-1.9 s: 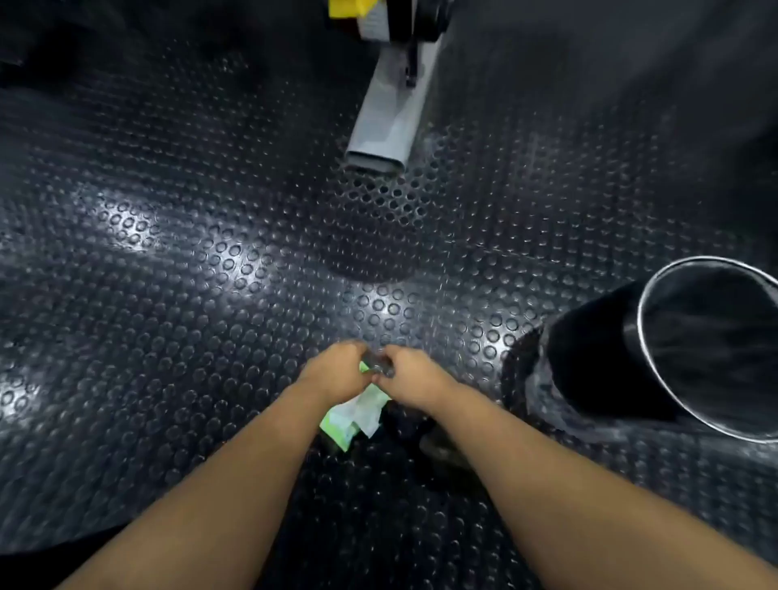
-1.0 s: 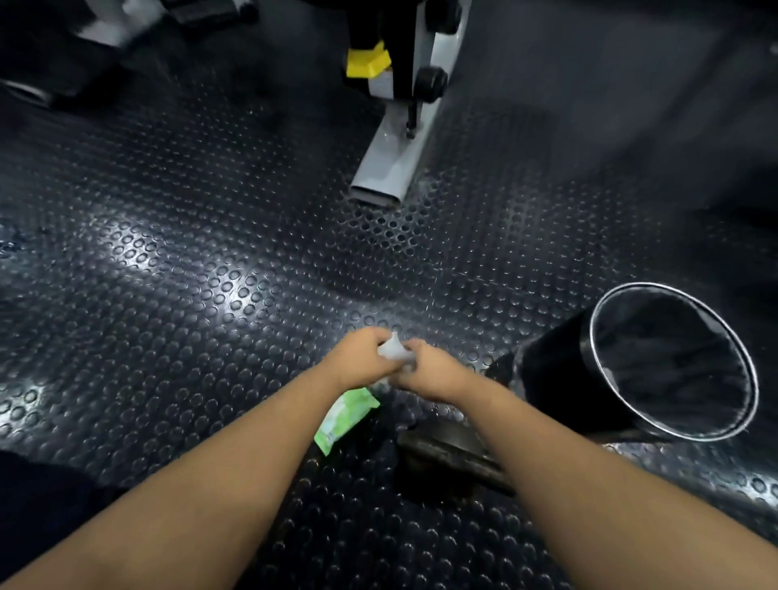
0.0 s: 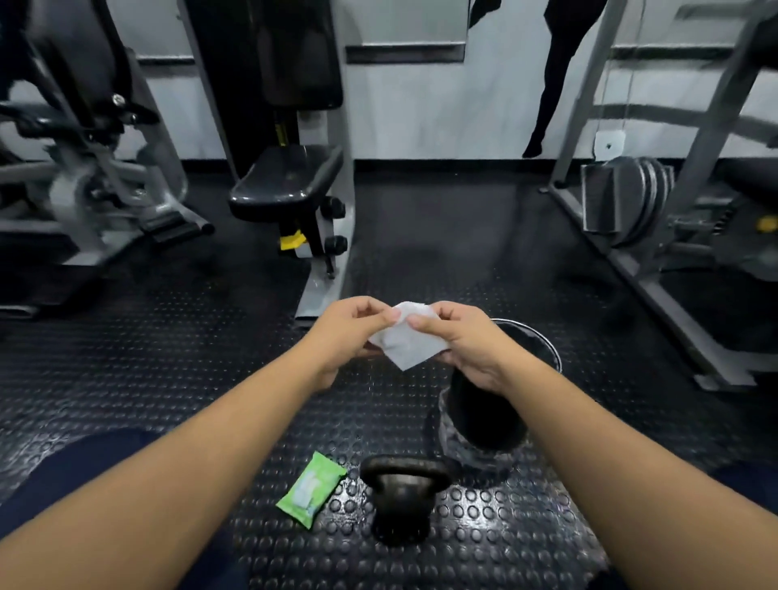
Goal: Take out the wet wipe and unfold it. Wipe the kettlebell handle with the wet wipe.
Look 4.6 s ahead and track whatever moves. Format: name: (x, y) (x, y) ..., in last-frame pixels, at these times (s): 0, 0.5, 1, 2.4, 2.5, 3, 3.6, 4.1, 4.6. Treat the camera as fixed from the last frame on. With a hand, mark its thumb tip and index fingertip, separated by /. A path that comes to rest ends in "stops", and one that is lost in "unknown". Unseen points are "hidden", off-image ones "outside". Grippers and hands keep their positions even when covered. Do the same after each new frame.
white wet wipe: (408, 336) (425, 340) (422, 378) (448, 480) (448, 476) (450, 484) (452, 474) (447, 485) (438, 458)
left hand: (398, 311)/(397, 321) (417, 340)/(413, 327) (415, 359)/(413, 358) (417, 465)/(422, 450) stops
right hand: (408, 320)/(415, 322) (441, 319)/(444, 327) (428, 366)/(419, 359) (455, 438)/(429, 470) (452, 431)/(426, 467) (429, 421)/(436, 452) (435, 424)/(441, 444) (450, 431)/(433, 455) (437, 426)/(435, 460)

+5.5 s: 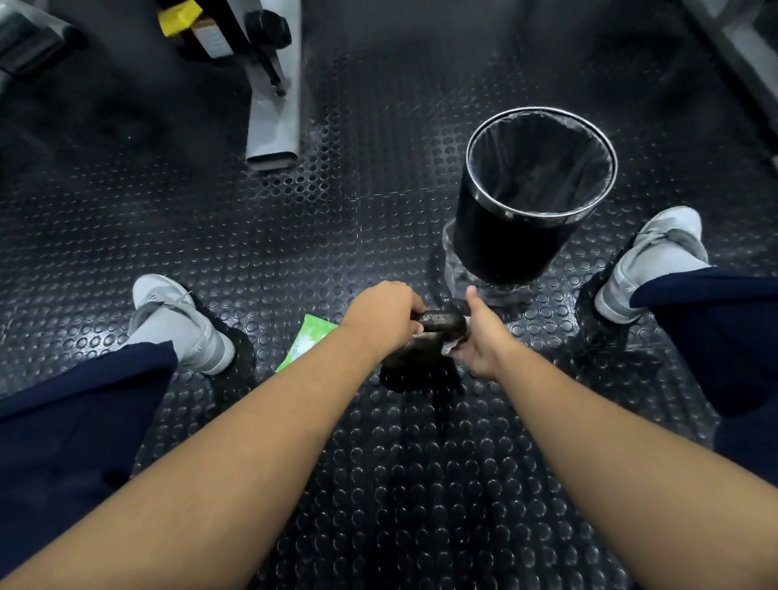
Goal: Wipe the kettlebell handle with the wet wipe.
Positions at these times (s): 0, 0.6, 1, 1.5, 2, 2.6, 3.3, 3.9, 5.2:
white wet wipe: (457, 342) (454, 346) (466, 317) (457, 343) (439, 306) (461, 317) (463, 322) (462, 315) (465, 309)
right hand: (462, 287)/(438, 313) (453, 278)/(437, 317) (433, 267)/(445, 312) (459, 274)/(441, 314) (435, 279)/(444, 312) (423, 263)/(437, 325) (420, 265)/(438, 294) (429, 250)/(433, 303) (435, 265)/(444, 293)

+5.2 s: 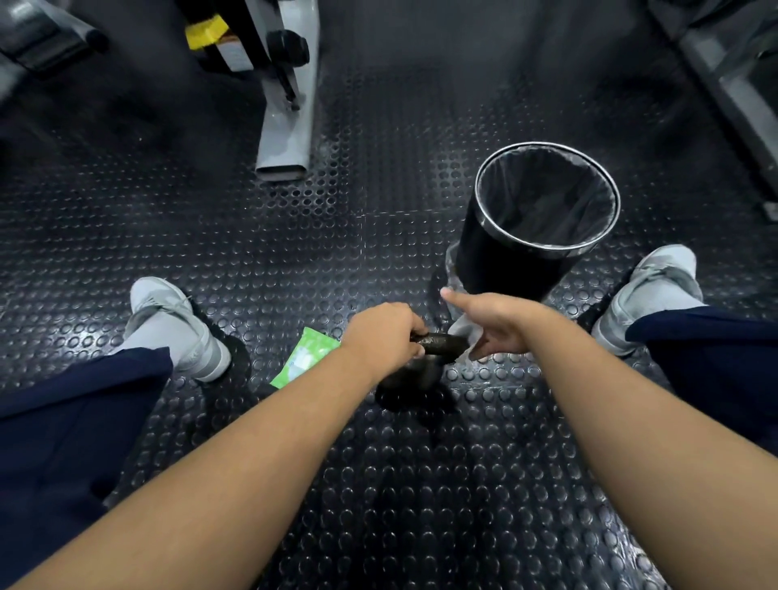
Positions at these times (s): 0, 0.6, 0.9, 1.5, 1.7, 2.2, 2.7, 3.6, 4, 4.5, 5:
white wet wipe: (467, 333) (467, 333) (458, 360) (458, 358) (466, 350) (461, 356) (465, 350) (465, 349) (459, 360) (465, 349) (464, 346)
right hand: (440, 288)/(446, 316) (450, 281)/(449, 312) (457, 301)/(435, 350) (458, 298)/(433, 339) (465, 296)/(436, 336) (463, 302)/(433, 343) (437, 298)/(433, 330) (466, 292)/(440, 324) (449, 301)/(433, 345) (432, 289)/(433, 327) (454, 283)/(447, 315)

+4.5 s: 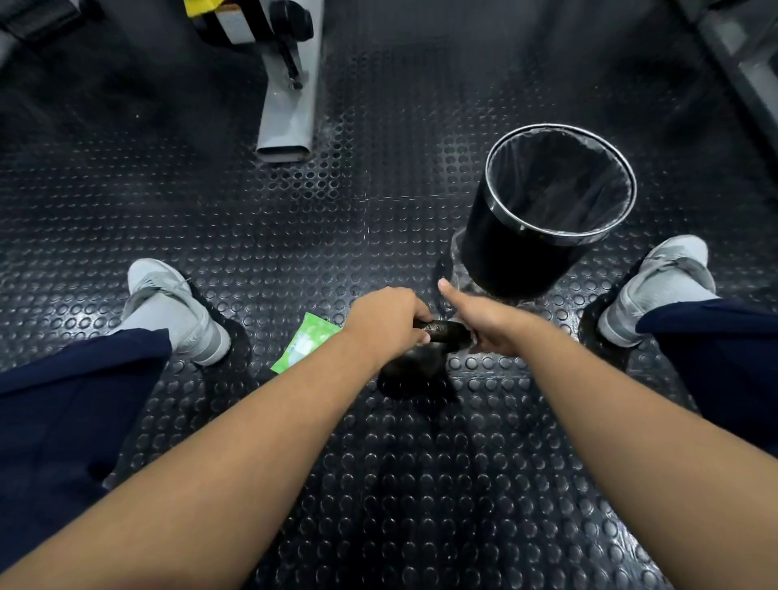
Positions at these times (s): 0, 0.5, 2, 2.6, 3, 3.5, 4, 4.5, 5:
white wet wipe: (470, 337) (470, 334) (452, 353) (467, 343) (467, 327) (467, 329) (473, 339) (473, 336) (473, 331)
right hand: (439, 274)/(438, 314) (462, 268)/(453, 302) (458, 289)/(442, 326) (432, 293)/(446, 332) (426, 275)/(452, 331) (412, 285)/(445, 335) (434, 287)/(450, 346) (419, 290)/(440, 311) (423, 286)/(449, 329)

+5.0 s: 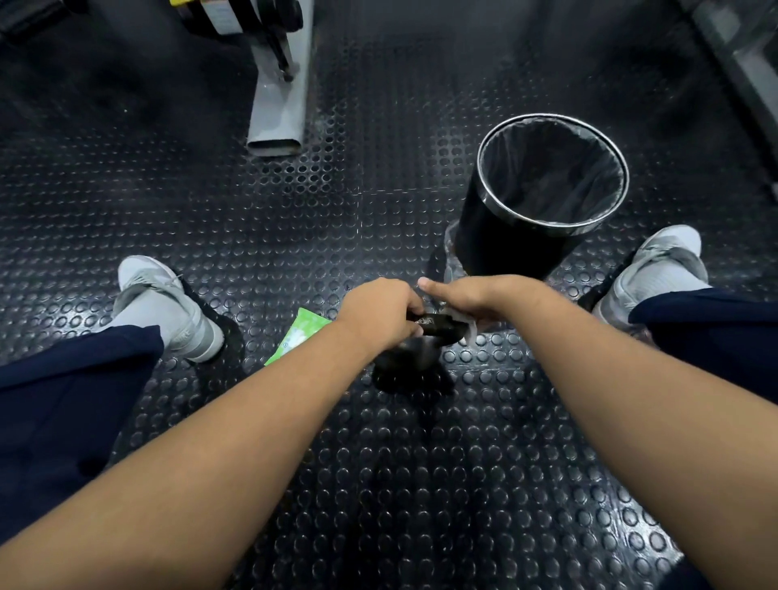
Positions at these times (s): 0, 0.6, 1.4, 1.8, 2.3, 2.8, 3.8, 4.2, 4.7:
right hand: (415, 279)/(442, 322) (413, 268)/(464, 332) (415, 276)/(446, 321) (424, 283)/(447, 339) (417, 280)/(436, 313) (428, 270)/(450, 322) (424, 279)/(438, 326) stops

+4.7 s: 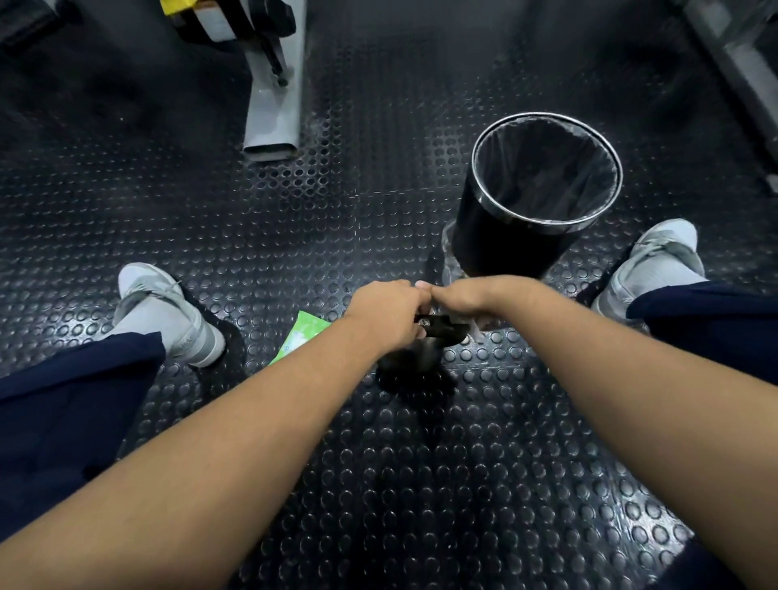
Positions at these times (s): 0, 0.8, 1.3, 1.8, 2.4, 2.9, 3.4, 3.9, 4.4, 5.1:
white wet wipe: (468, 325) (460, 326) (454, 327) (449, 338) (453, 336) (445, 337) (434, 353) (437, 350) (438, 339) (454, 327)
right hand: (418, 282)/(442, 323) (418, 297)/(436, 329) (419, 283)/(441, 325) (484, 298)/(439, 318) (491, 294)/(440, 312) (483, 291)/(442, 312) (482, 295)/(431, 331) (484, 291)/(432, 324) (478, 281)/(429, 310) (485, 281)/(430, 302)

